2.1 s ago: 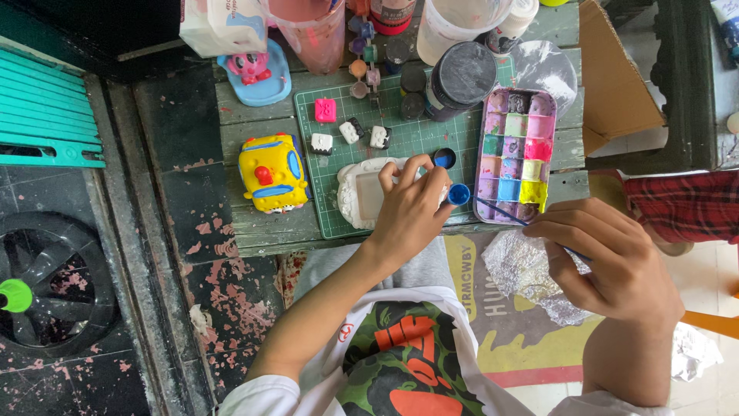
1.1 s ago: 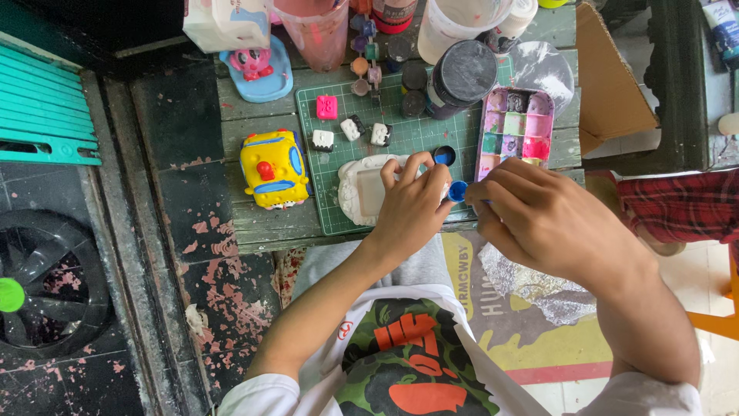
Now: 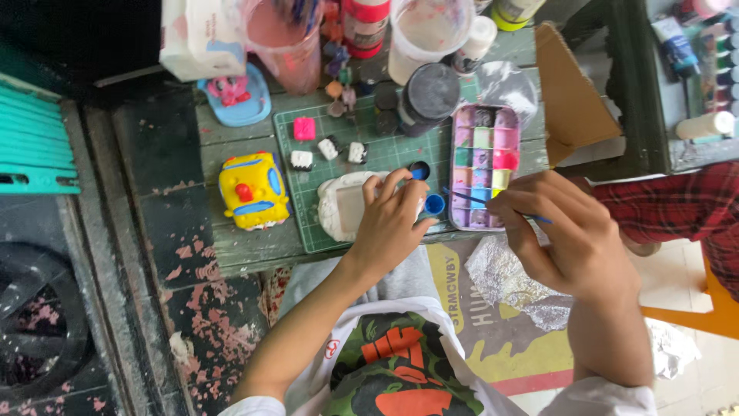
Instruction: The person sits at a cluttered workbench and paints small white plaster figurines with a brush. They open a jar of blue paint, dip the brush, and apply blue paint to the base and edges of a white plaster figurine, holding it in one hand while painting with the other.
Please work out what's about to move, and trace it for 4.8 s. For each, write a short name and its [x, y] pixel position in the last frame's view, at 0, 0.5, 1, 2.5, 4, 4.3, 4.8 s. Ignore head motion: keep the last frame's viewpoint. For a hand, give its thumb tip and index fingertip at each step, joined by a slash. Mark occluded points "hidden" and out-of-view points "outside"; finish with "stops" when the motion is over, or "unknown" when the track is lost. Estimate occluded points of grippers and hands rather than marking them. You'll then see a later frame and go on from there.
blue paintbrush: [497, 206] [504, 359] [498, 373] [531, 213] [464, 222] [461, 244] [510, 256]
white plaster frame figurine: [351, 207] [351, 207] [351, 207] [351, 207] [422, 309] [429, 334] [397, 318]
left hand: [437, 222]/[426, 196] [387, 201]/[374, 202] [360, 219]/[364, 219] [365, 250]/[360, 166] [399, 336]/[417, 257] [410, 330]/[427, 313] [377, 345]/[390, 324]
right hand: [511, 209]/[507, 199] [580, 403]/[580, 393] [581, 411]/[584, 393] [571, 214]/[557, 211] [512, 265]/[483, 236] [521, 289]/[490, 268] [572, 301]/[536, 282]

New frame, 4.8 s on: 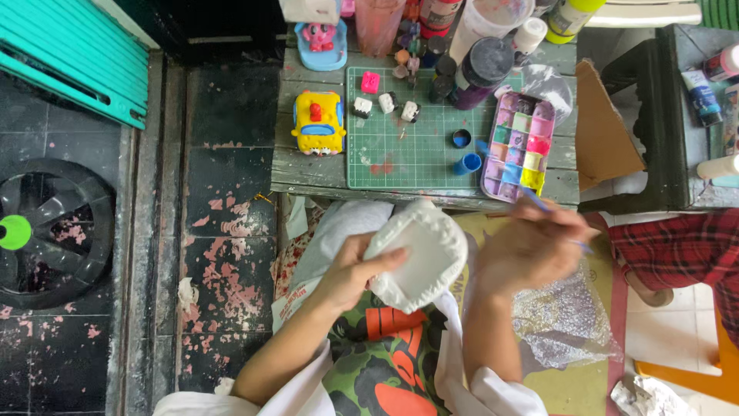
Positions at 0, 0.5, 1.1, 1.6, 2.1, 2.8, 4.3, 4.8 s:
blue paintbrush: [533, 199] [528, 282] [506, 276] [510, 288] [519, 303] [519, 297] [508, 298] [485, 327]
white plaster frame figurine: [416, 257] [400, 238] [402, 242] [403, 244] [402, 245] [400, 245] stops
left hand: [398, 259]/[410, 252] [378, 237]/[393, 230] [380, 238]/[396, 235] [383, 239]/[398, 236] [384, 240]/[403, 237] [380, 236]/[400, 236] [375, 243]/[398, 238] [377, 244]/[399, 238]
right hand: [583, 243]/[553, 223] [590, 291]/[554, 284] [564, 279]/[529, 277] [561, 300]/[532, 289] [572, 318]/[549, 309] [562, 329]/[540, 307] [552, 327]/[528, 305] [519, 354]/[504, 336]

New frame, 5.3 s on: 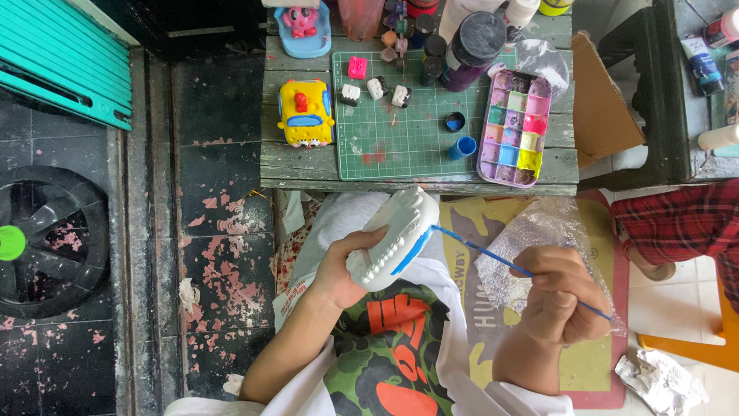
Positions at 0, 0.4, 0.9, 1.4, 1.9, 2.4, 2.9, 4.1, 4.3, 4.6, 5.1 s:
blue paintbrush: [522, 272] [487, 309] [521, 280] [497, 297] [510, 276] [504, 306] [528, 269] [503, 314] [541, 309] [498, 322] [534, 287]
right hand: [567, 297]/[546, 279] [526, 332]/[507, 312] [577, 295]/[548, 282] [556, 318]/[524, 299] [562, 289]/[534, 276] [548, 336]/[519, 306] [575, 289]/[551, 268] [546, 354]/[521, 315] [580, 351]/[545, 307] [532, 356]/[514, 322] [567, 325]/[547, 293]

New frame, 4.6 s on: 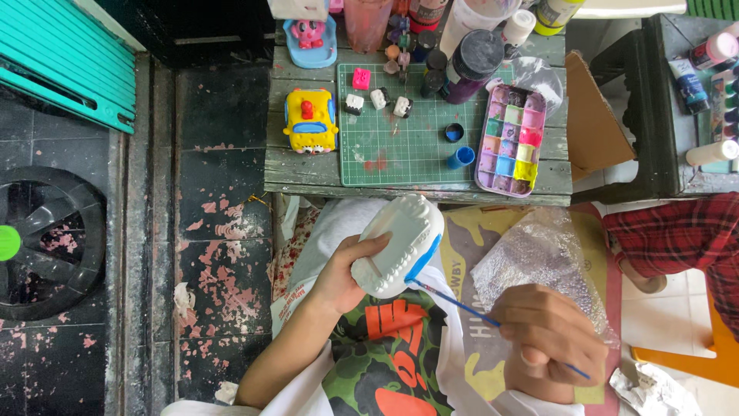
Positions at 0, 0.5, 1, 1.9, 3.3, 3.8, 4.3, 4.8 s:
blue paintbrush: [497, 324] [530, 291] [510, 306] [525, 288] [510, 282] [518, 224] [503, 178] [542, 154]
white plaster frame figurine: [398, 246] [396, 245] [395, 247] [396, 246] [398, 245] [407, 249] [433, 269] [443, 240]
left hand: [380, 239]/[398, 237] [377, 240]/[396, 238] [377, 241]/[395, 238] [377, 240]/[398, 237] [380, 239]/[402, 234] [390, 244]/[407, 250] [389, 245]/[430, 276] [446, 263]/[446, 211]
right hand: [529, 355]/[511, 324] [561, 326]/[542, 297] [546, 342]/[526, 313] [572, 318]/[544, 293] [558, 302]/[530, 280] [562, 273]/[545, 247] [534, 229]/[515, 202] [569, 207]/[542, 175]

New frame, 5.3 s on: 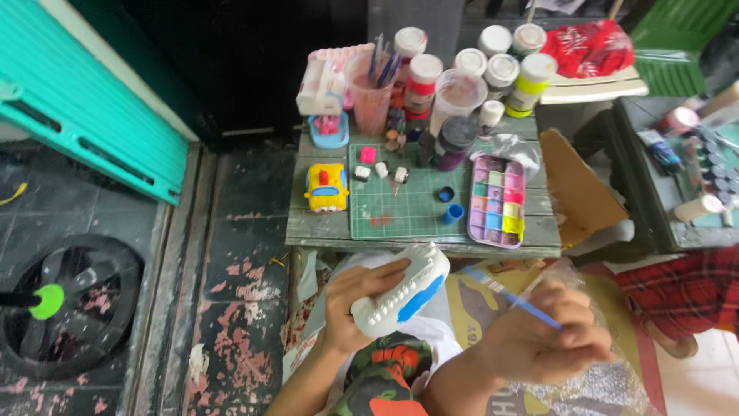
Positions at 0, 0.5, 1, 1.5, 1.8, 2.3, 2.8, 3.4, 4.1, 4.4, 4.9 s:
blue paintbrush: [537, 313] [494, 347] [486, 324] [478, 358] [485, 350] [484, 350] [476, 365] [470, 364] [474, 360] [491, 326] [481, 362]
white plaster frame figurine: [403, 290] [388, 300] [389, 302] [388, 308] [386, 303] [388, 302] [385, 303] stops
left hand: [400, 307]/[399, 280] [384, 314]/[388, 289] [385, 317]/[387, 293] [384, 324]/[386, 298] [383, 319]/[383, 293] [384, 318]/[384, 293] [383, 318]/[382, 294] stops
right hand: [601, 361]/[555, 333] [553, 362]/[520, 352] [540, 329]/[509, 325] [540, 380]/[512, 361] [531, 379]/[513, 362] [528, 376]/[498, 355] [529, 395]/[494, 372] [517, 396]/[487, 369] [520, 387]/[494, 365] [537, 346]/[516, 332] [522, 380]/[498, 365]

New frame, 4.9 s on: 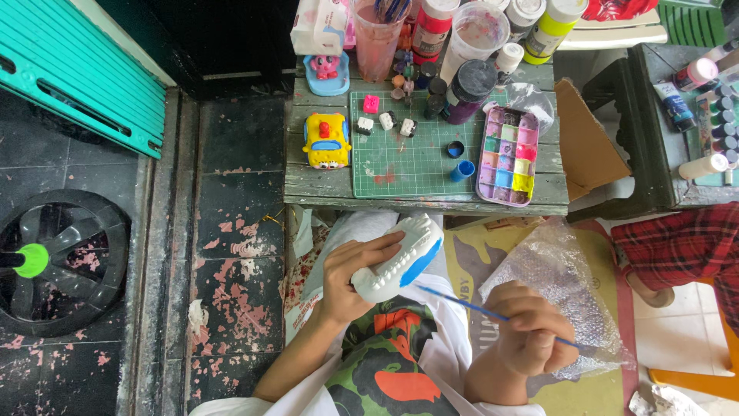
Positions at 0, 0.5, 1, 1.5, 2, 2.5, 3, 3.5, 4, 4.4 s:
blue paintbrush: [502, 317] [509, 311] [514, 288] [513, 276] [500, 291] [508, 271] [488, 300] [477, 305] [472, 306] [467, 311]
white plaster frame figurine: [400, 259] [400, 259] [399, 259] [398, 260] [397, 260] [394, 271] [389, 275] stops
left hand: [397, 274]/[396, 248] [400, 276]/[397, 248] [398, 275]/[395, 249] [397, 275]/[396, 250] [397, 274]/[394, 251] [395, 281]/[393, 262] [399, 284]/[390, 269] [395, 283]/[387, 271] stops
right hand: [546, 334]/[519, 319] [554, 332]/[526, 316] [566, 312]/[538, 296] [557, 291]/[535, 278] [550, 305]/[526, 295] [555, 278]/[529, 271] [527, 333]/[511, 309] [506, 336]/[492, 314] [492, 334]/[486, 316] [476, 338]/[475, 323]

